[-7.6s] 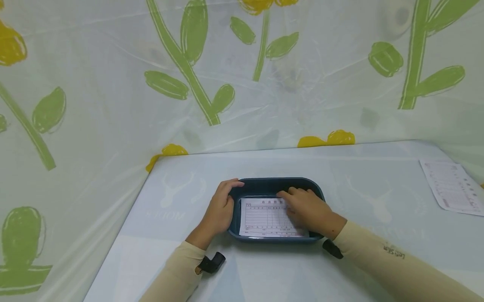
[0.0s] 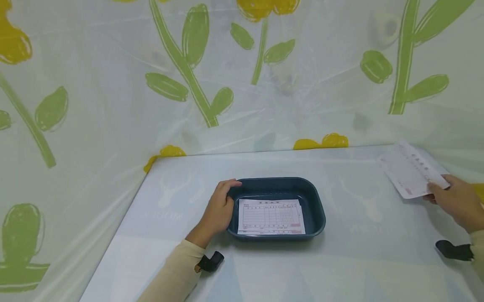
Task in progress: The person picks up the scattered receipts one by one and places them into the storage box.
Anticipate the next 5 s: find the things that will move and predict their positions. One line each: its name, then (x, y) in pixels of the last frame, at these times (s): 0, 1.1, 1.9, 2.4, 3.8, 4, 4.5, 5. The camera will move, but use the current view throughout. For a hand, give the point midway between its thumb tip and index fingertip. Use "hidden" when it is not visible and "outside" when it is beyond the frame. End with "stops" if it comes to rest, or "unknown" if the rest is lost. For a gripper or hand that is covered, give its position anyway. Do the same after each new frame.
white receipt with red print: (411, 170) (365, 164) (326, 182) (308, 191) (283, 200) (283, 201) (283, 201) (279, 205)
right hand: (437, 185) (392, 173) (351, 184) (331, 188) (305, 194) (304, 195) (305, 192) (301, 197)

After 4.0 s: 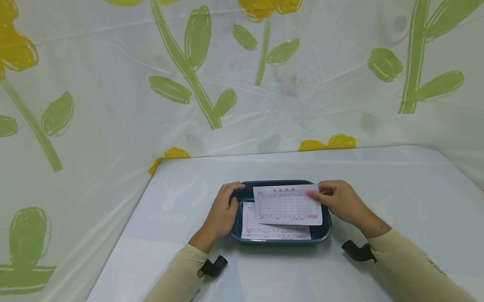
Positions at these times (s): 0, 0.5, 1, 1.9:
white receipt with red print: (287, 205) (288, 205) (283, 208) (281, 213)
right hand: (310, 198) (310, 195) (306, 200) (306, 208)

